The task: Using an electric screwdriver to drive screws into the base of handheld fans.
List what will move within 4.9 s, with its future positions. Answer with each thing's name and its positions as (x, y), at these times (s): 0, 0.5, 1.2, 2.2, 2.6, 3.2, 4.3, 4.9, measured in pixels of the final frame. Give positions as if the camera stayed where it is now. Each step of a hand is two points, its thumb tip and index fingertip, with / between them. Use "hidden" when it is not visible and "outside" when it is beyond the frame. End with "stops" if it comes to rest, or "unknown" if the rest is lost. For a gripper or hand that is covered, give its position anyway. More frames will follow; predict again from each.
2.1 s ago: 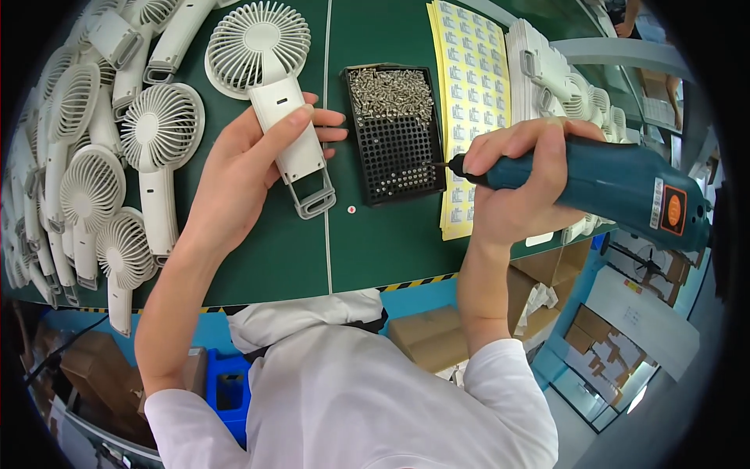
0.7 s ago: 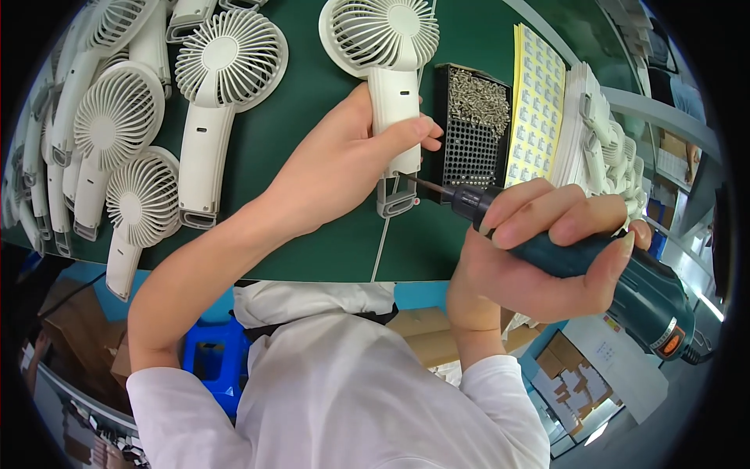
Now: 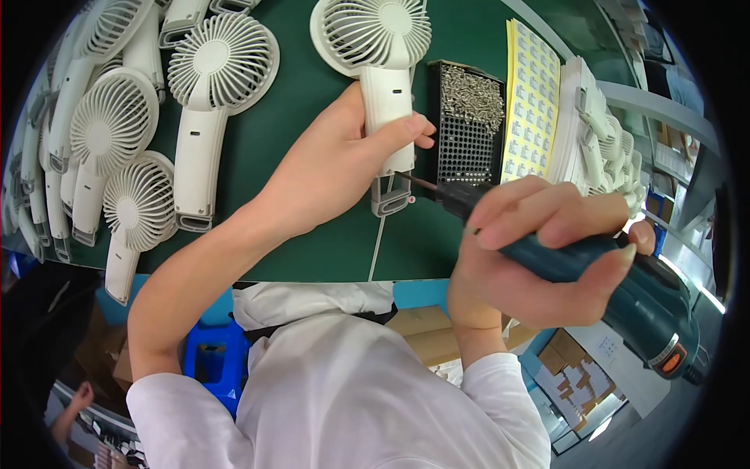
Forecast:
teal electric screwdriver: (592, 267) (618, 250) (602, 267) (641, 261) (627, 252) (605, 251) (598, 241) (595, 221)
white handheld fan: (384, 82) (380, 79) (383, 82) (415, 14) (449, 16) (385, 69) (385, 73) (375, 62)
left hand: (424, 120)/(417, 109) (416, 116)/(409, 100) (418, 115)/(413, 107) (442, 58)/(422, 36) (470, 51)/(444, 43) (417, 106)/(383, 87) (415, 109)/(390, 89) (378, 57)/(394, 91)
right hand: (634, 263)/(641, 218) (610, 198)/(621, 186) (647, 256)/(650, 220) (645, 222)/(652, 213) (648, 234)/(639, 216) (626, 221)/(635, 199) (627, 220)/(621, 194) (649, 227)/(618, 215)

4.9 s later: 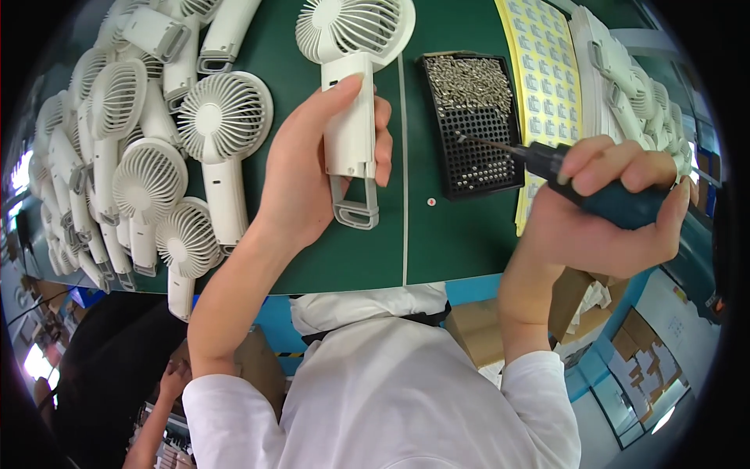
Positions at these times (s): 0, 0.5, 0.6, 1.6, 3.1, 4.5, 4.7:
teal electric screwdriver: (621, 199) (636, 191) (636, 191) (671, 223) (608, 156) (676, 254) (665, 250)
white handheld fan: (349, 82) (336, 77) (332, 80) (338, 75) hidden (352, 80) (352, 80)
white handheld fan: hidden hidden hidden hidden outside (545, 33) (545, 33)
left hand: (346, 79)/(380, 102) (307, 53)/(369, 104) (304, 54)/(373, 101) (350, 91)/(326, 92) (596, 3)/(598, 2) (475, 197)/(480, 187) (461, 198)/(467, 189)
right hand: (685, 198)/(646, 188) (685, 187)/(654, 178) (684, 184)/(656, 175) (669, 183)/(674, 164) (590, 136)/(596, 119) (704, 239)/(704, 203) (697, 232)/(703, 196)

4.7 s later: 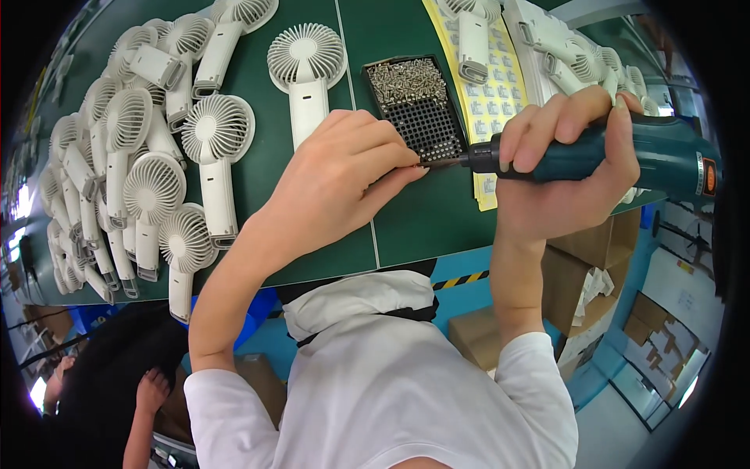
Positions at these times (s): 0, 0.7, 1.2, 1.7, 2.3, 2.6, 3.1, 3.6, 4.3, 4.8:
teal electric screwdriver: (598, 155) (562, 126) (561, 125) (544, 149) (495, 125) (489, 127) (591, 129) (627, 154) (589, 134) (585, 154)
white handheld fan: (308, 96) (308, 96) (308, 96) (327, 81) (342, 93) (345, 94) (332, 92) (311, 105) stops
white handheld fan: (472, 26) (472, 26) (472, 26) (472, 26) (472, 26) (472, 26) (472, 26) (472, 26) (370, 26) (322, 90)
left hand: (408, 175)/(409, 164) (394, 168)/(394, 154) (334, 114)/(281, 114) (346, 101)/(354, 112) (358, 116)/(362, 109) (359, 116)/(364, 108) (342, 112)/(332, 106) (481, 43)/(435, 32) outside (361, 107)/(360, 85)
right hand: (628, 125)/(615, 86) (591, 88)/(567, 61) (600, 90)/(572, 60) (627, 111)/(581, 79) (542, 89)/(493, 63) (513, 97)/(473, 70) (633, 105)/(598, 87) (633, 120)/(623, 100) (542, 92)/(559, 76) (580, 112)/(570, 99)

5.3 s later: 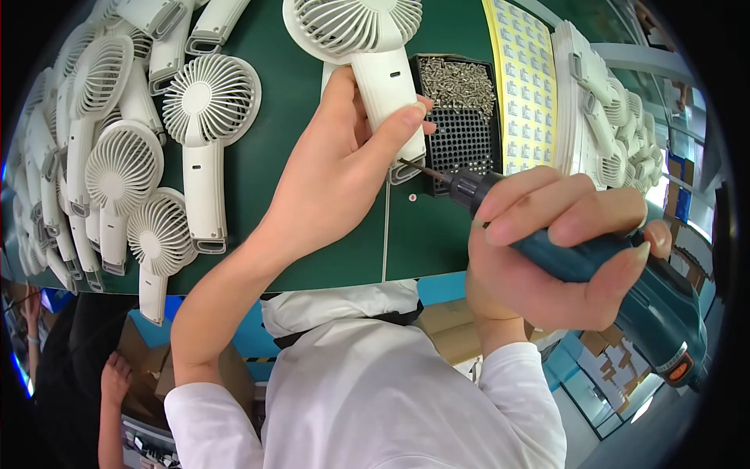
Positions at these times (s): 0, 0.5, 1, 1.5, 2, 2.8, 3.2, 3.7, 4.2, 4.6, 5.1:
teal electric screwdriver: (592, 260) (588, 258) (613, 211) (618, 232) (600, 238) (663, 254) (681, 207) outside outside stops
white handheld fan: (381, 70) (372, 70) (377, 69) (380, 69) (381, 75) (516, 57) (551, 79) stops
left hand: (413, 105)/(402, 72) (412, 106)/(402, 74) (411, 103)/(405, 80) (411, 101)/(402, 75) (414, 109)/(404, 78) (542, 96)/(512, 81) (528, 72)/(500, 54) (289, 210)/(294, 195) (324, 232)/(320, 230) (301, 246)/(294, 243) (280, 257)/(263, 265)
right hand: (646, 283)/(659, 224) (656, 294)/(665, 235) (604, 163)/(611, 153) (605, 177)/(597, 160) (673, 253)/(672, 206) (672, 228)/(672, 213) (666, 177)/(655, 151) outside (601, 207)/(600, 202) (497, 236)/(503, 239) (471, 248)/(477, 245)

